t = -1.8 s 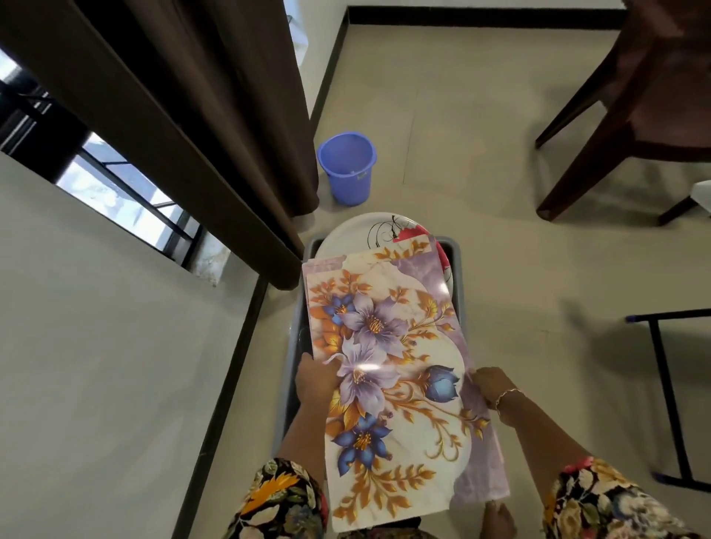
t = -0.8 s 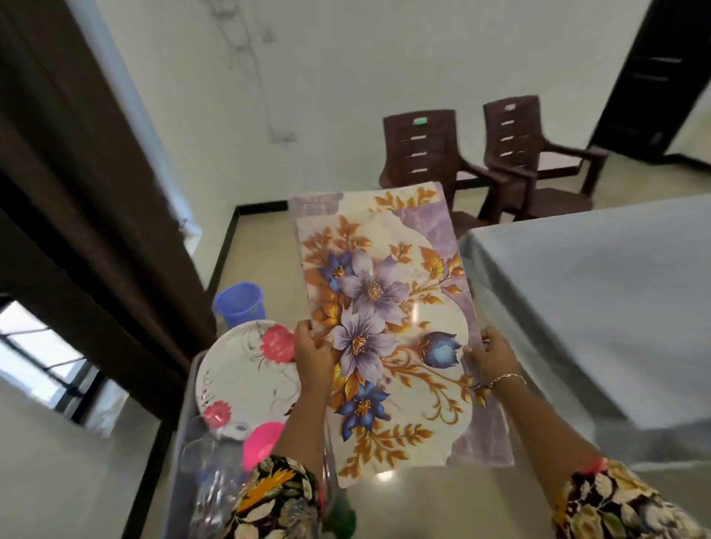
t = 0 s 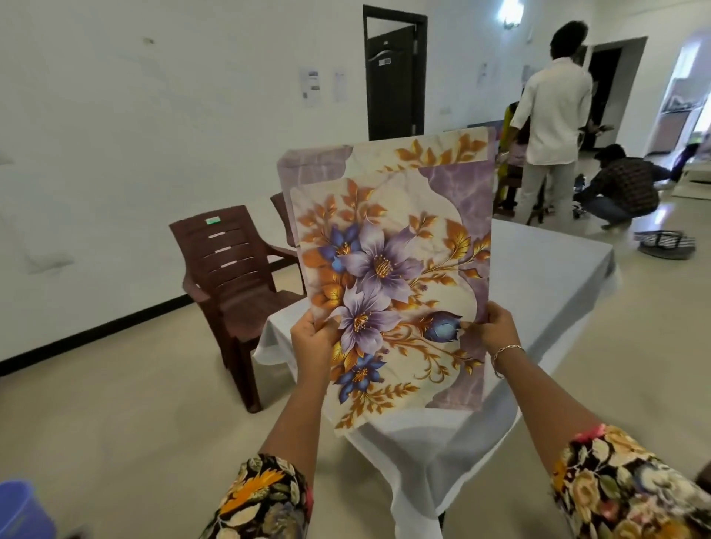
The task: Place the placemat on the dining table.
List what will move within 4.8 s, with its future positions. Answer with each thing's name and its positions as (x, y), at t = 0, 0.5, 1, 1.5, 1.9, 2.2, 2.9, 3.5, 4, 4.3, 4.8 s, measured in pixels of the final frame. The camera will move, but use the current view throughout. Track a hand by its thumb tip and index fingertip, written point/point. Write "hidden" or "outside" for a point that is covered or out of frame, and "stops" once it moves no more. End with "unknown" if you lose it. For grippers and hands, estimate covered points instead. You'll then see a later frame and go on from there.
floral placemat: (394, 295) (403, 295) (375, 299) (402, 326) (420, 357) (425, 360) (431, 356) (444, 325) (480, 283) (507, 268) (525, 269)
left hand: (339, 316)/(339, 307) (362, 324)/(362, 326) (362, 330)/(364, 320) (355, 325)/(353, 324) (390, 392)/(370, 392) (413, 409)/(396, 412) (412, 414)/(386, 422) (418, 351)/(392, 364) (446, 304)/(434, 301) (475, 286)/(468, 282) (507, 277)/(501, 276)
right hand: (461, 327)/(466, 311) (458, 346)/(461, 333) (473, 312)/(466, 305) (471, 308)/(461, 300) (463, 306)/(452, 299) (460, 307)/(452, 301) (464, 310)/(462, 304) (487, 276)/(484, 269) (553, 255)/(548, 256) (575, 246)/(572, 241) (586, 249)/(584, 245)

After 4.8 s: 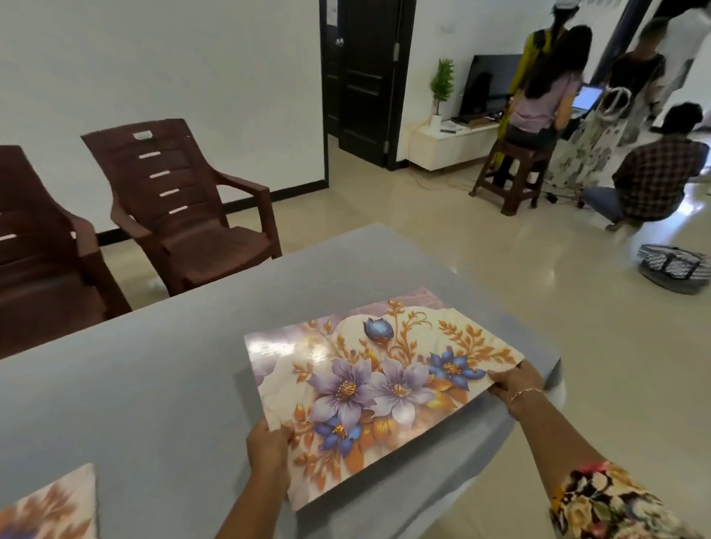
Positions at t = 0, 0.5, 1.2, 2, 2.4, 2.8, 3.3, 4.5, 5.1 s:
floral placemat: (372, 383) (384, 381) (389, 388) (332, 390) stops
floral placemat: (50, 511) (50, 511) (50, 511) (50, 511) outside outside outside outside outside
left hand: (290, 431)/(289, 419) (307, 433)/(291, 433) (312, 472)/(284, 481) outside outside outside outside outside unknown
right hand: (491, 381)/(497, 360) (482, 369)/(503, 357) (484, 364)/(491, 343) outside outside outside outside outside unknown

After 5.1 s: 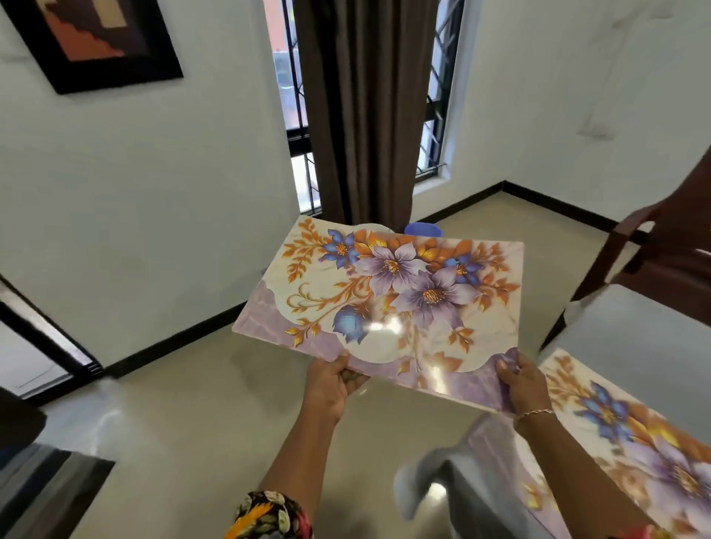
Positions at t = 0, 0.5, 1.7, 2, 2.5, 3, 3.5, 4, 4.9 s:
floral placemat: (391, 309) (428, 272) (696, 298) outside outside outside outside outside outside
left hand: (350, 354)/(356, 346) (376, 272)/(377, 269) (616, 219)/(622, 218) (701, 246)/outside outside outside outside outside outside
right hand: (498, 361)/(496, 356) (496, 301)/(495, 300) (705, 313)/outside outside outside (666, 355)/(671, 359) (659, 330)/(662, 324) (669, 331)/(647, 337) (671, 332)/(671, 335)

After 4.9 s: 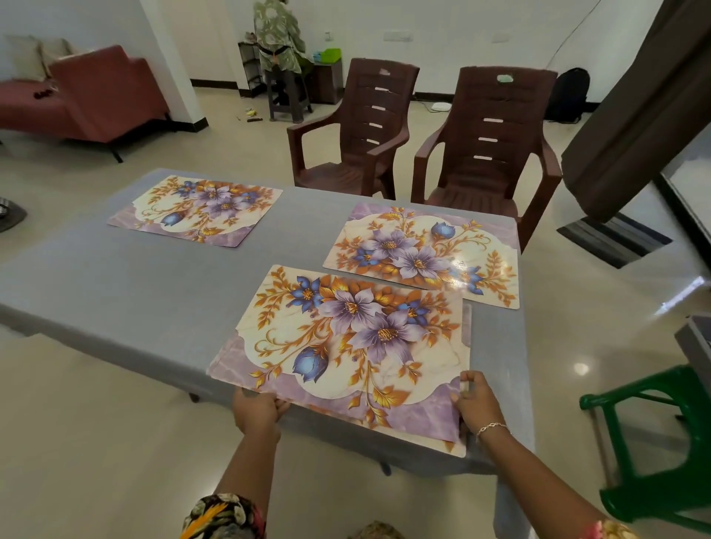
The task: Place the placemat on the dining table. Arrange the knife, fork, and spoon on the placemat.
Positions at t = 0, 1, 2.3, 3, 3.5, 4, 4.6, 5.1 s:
floral placemat: (350, 350) (253, 301) (72, 264) (58, 268) (55, 268) (54, 261) (54, 261) hidden
left hand: (273, 398)/(254, 381) (179, 351)/(173, 347) (24, 307)/(25, 301) (24, 305)/(34, 310) (22, 306)/(29, 315) (114, 285)/(119, 293) (315, 398)/(314, 400) (554, 448)/(550, 443)
right hand: (455, 389)/(456, 376) (347, 342)/(356, 330) (141, 298)/(152, 284) (137, 308)/(148, 299) (131, 306)/(152, 296) (166, 340)/(185, 321) (369, 531)/(393, 505) outside

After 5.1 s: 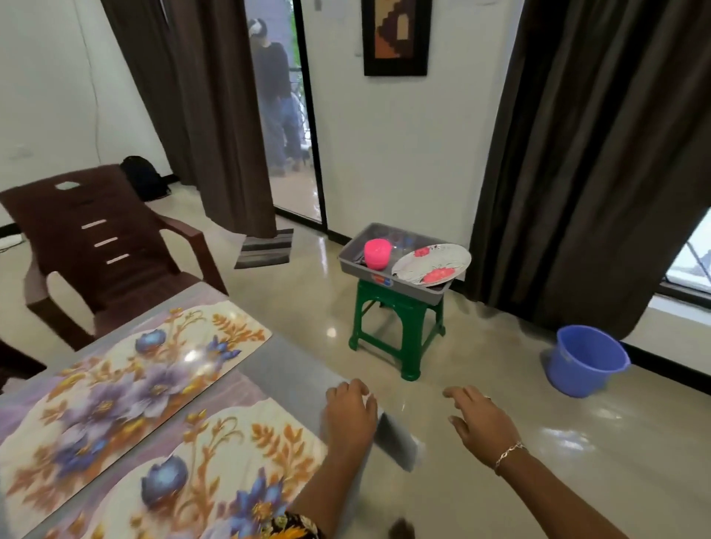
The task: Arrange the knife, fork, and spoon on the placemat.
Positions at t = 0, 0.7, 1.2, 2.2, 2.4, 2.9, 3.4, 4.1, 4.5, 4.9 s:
bunch of steel table knives: hidden (365, 283) (365, 283) (365, 283) (357, 284) (358, 288) (349, 253) (226, 221) (135, 266) (63, 320)
steel table knife: hidden hidden hidden hidden hidden hidden hidden hidden (119, 229) (46, 284)
left hand: (370, 386)/(366, 387) (401, 276)/(397, 280) (399, 244)/(396, 250) (344, 252)/(344, 257) (346, 257)/(347, 261) (342, 264)/(343, 266) (339, 241)/(340, 242) (231, 203)/(232, 199) (119, 245)/(122, 240) (54, 301)/(49, 294)
right hand: (449, 412)/(439, 389) (463, 288)/(455, 280) (456, 241)/(447, 238) (375, 272)/(369, 273) (372, 278)/(369, 275) (364, 280)/(367, 284) (357, 249)/(356, 246) (236, 208)/(236, 204) (140, 236)/(142, 232) (58, 283)/(66, 285)

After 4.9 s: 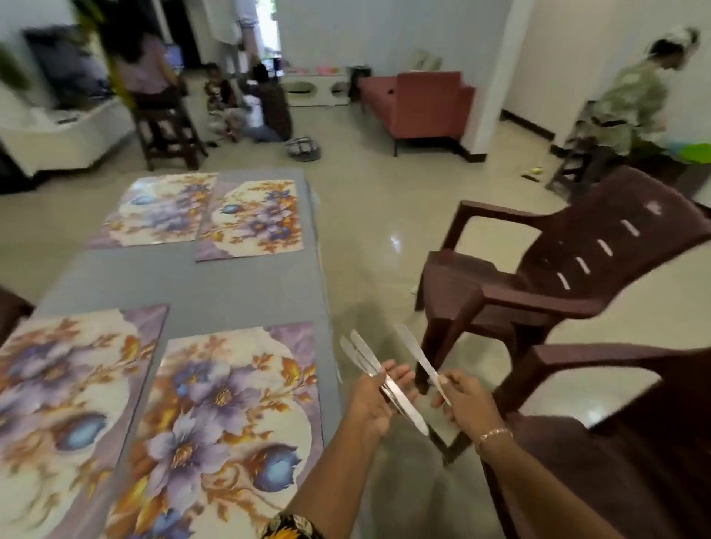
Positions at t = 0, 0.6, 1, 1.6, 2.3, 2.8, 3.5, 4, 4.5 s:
bunch of steel table knives: (383, 381) (282, 416) (221, 434) (224, 419) (273, 275) (275, 223) (261, 220) (269, 195) (292, 154)
steel table knife: (424, 365) (313, 354) (252, 347) (242, 353) (269, 329) hidden hidden hidden hidden
steel table knife: hidden hidden hidden hidden (288, 241) (286, 184) (267, 180) (270, 169) (273, 160)
left hand: (384, 372)/(399, 367) (278, 399)/(282, 386) (211, 414)/(215, 403) (207, 402)/(207, 389) (273, 252)/(278, 246) (270, 200)/(274, 199) (259, 200)/(256, 198) (270, 177)/(269, 172) (291, 138)/(292, 137)
right hand: (440, 378)/(430, 387) (337, 359)/(331, 362) (278, 344)/(270, 347) (282, 368)/(264, 361) (291, 256)/(290, 256) (297, 202)/(300, 194) (280, 190)/(278, 187) (281, 174)/(283, 168) (303, 141)/(307, 138)

